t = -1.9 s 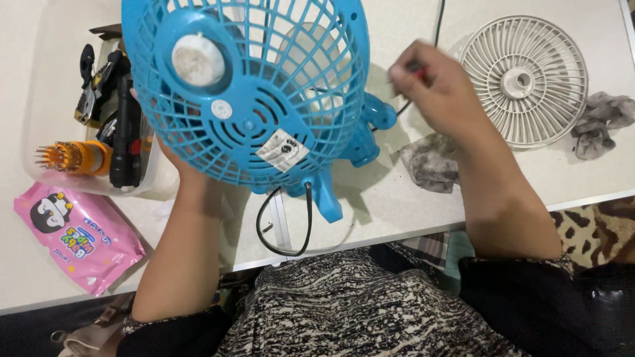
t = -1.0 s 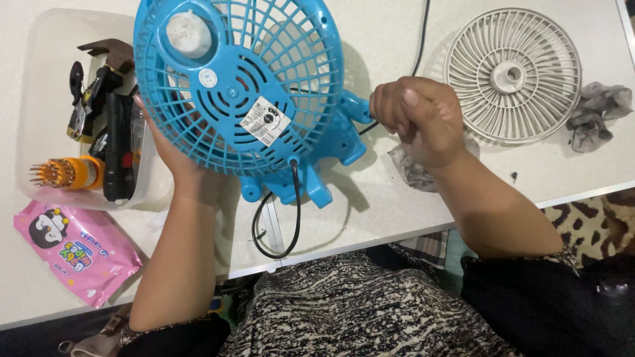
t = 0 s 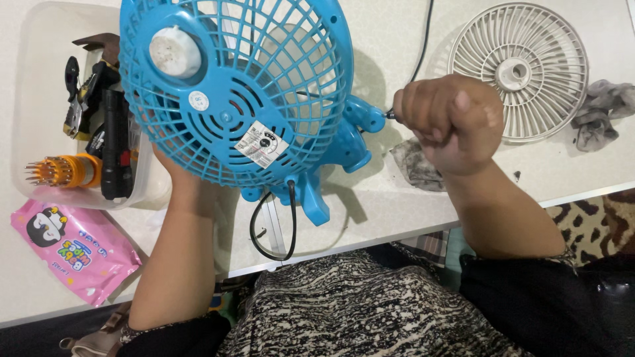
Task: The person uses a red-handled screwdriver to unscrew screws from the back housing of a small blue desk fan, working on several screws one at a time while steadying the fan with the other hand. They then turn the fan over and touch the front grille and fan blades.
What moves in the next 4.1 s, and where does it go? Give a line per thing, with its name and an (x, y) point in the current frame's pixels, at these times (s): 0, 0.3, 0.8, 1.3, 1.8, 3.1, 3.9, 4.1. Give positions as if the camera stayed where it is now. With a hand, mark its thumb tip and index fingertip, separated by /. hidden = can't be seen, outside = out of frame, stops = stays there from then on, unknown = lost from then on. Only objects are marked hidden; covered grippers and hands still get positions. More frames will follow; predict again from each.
small blue desk fan: (238, 97) (240, 90) (265, 90) (274, 92) (276, 94) (281, 89) (288, 106) (287, 104)
red-handled screwdriver: (399, 113) (390, 117) (386, 123) (382, 128) (387, 134) (385, 131) (408, 127) (412, 122)
left hand: (147, 93)/(177, 82) (147, 94)/(173, 81) (157, 90)/(199, 77) (180, 87)/(198, 97) (180, 93)/(168, 63) (241, 125)/(237, 79) (238, 133)/(230, 88) (239, 133)/(231, 88)
right hand: (462, 97)/(444, 136) (444, 101)/(432, 137) (403, 80)/(403, 120) (401, 74)/(403, 115) (406, 91)/(402, 128) (410, 107)/(407, 134) (426, 108)/(416, 119) (438, 99)/(416, 121)

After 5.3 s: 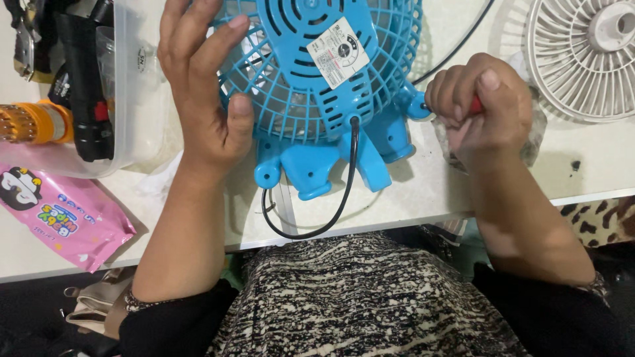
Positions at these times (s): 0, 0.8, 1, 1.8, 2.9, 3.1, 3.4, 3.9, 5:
small blue desk fan: (315, 50) (315, 49) (314, 47) (311, 40) (308, 34) stops
red-handled screwdriver: (472, 104) (457, 103) (451, 102) (456, 88) (456, 88) (454, 93) (459, 94) (456, 94) (451, 92)
right hand: (490, 77)/(466, 115) (482, 85)/(487, 80) (465, 110)/(466, 86) (475, 72)/(493, 64) (455, 87)/(477, 70) (461, 94)/(479, 76) (451, 95)/(478, 85) (464, 94)/(481, 88) (460, 95)/(476, 81)

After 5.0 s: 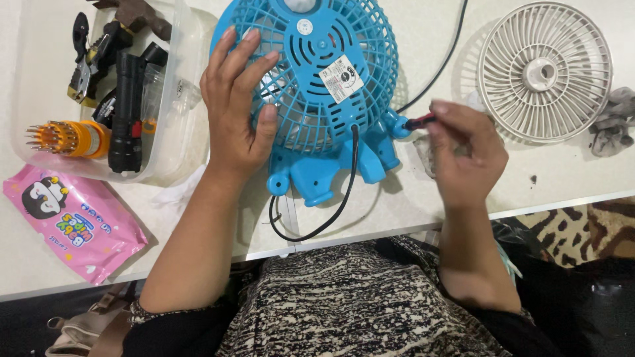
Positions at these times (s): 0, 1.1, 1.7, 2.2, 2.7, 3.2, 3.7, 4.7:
red-handled screwdriver: (427, 121) (432, 123) (440, 127) (437, 120) (434, 126) (431, 121) stops
right hand: (434, 123)/(445, 112) (436, 130)/(447, 119) (436, 131)/(464, 121) (438, 124)/(453, 106) (432, 131)/(450, 118) (434, 128)/(447, 117) (438, 125)/(457, 105) (436, 128)/(449, 117)

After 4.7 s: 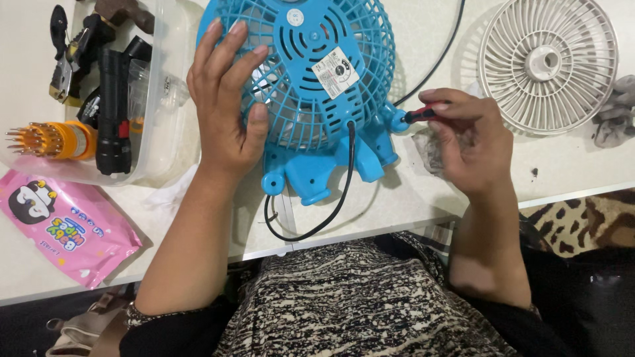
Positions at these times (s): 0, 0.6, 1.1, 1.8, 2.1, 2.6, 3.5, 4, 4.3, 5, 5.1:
red-handled screwdriver: (430, 113) (431, 110) (428, 113) (426, 115) (430, 111) (427, 111) (432, 111) (415, 119) (416, 111) (424, 108) (423, 111)
left hand: (262, 105)/(262, 52) (263, 103)/(261, 49) (263, 103)/(261, 50) (263, 103)/(261, 51) (262, 104)/(263, 51) (262, 106)/(261, 53) (261, 102)/(260, 51) (265, 93)/(260, 46) (366, 110)/(375, 85) (342, 90)/(346, 51) (332, 91)/(337, 49)
right hand: (433, 121)/(447, 109) (432, 114)/(453, 106) (432, 116)/(446, 101) (433, 117)/(438, 101) (446, 110)/(442, 96) (425, 116)/(440, 98) (443, 115)/(453, 99) (412, 124)/(423, 111) (414, 122)/(441, 97) (420, 120)/(445, 92) (420, 123)/(442, 95)

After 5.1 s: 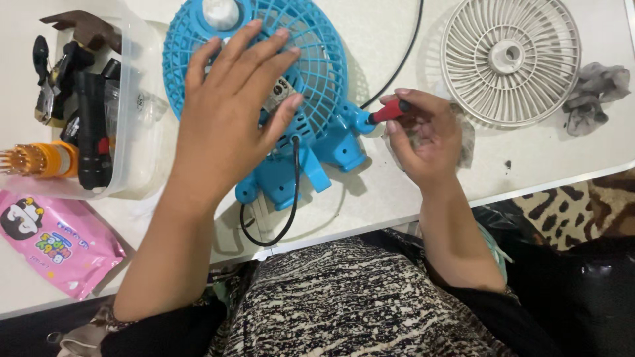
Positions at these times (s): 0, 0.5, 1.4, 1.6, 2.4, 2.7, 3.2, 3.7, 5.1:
red-handled screwdriver: (391, 111) (386, 122) (381, 121) (382, 120) (397, 114) (396, 112) (386, 117) (397, 111) (397, 113)
right hand: (390, 123)/(407, 94) (379, 128)/(395, 108) (388, 125)/(384, 108) (392, 129)/(386, 113) (394, 120)/(421, 99) (399, 118)/(415, 98) (394, 122)/(398, 104) (393, 116)/(410, 102) (388, 115)/(414, 104)

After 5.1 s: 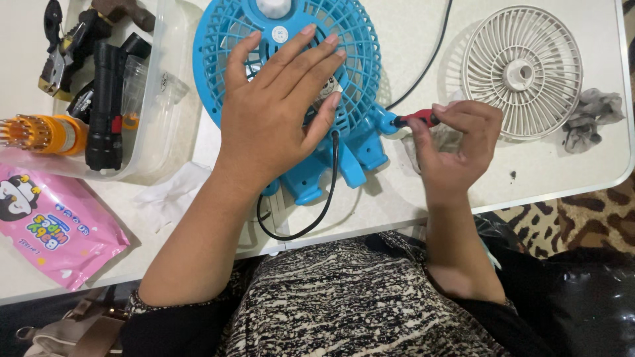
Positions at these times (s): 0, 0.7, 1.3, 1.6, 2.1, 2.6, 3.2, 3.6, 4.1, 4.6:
small blue desk fan: hidden (294, 70) (294, 70) (292, 71) (291, 72) (296, 67) (295, 92) (295, 92) (295, 83) (290, 92)
red-handled screwdriver: (419, 119) (417, 121) (406, 123) (417, 121) (450, 116) (438, 109) (425, 123) (435, 124) (432, 125) (410, 138)
right hand: (409, 120)/(438, 112) (408, 123)/(431, 112) (407, 130)/(418, 112) (412, 126)/(433, 108) (461, 115)/(490, 98) (443, 104)/(465, 88) (431, 130)/(460, 112) (437, 123)/(466, 110) (429, 124)/(460, 112) (410, 128)/(434, 119)

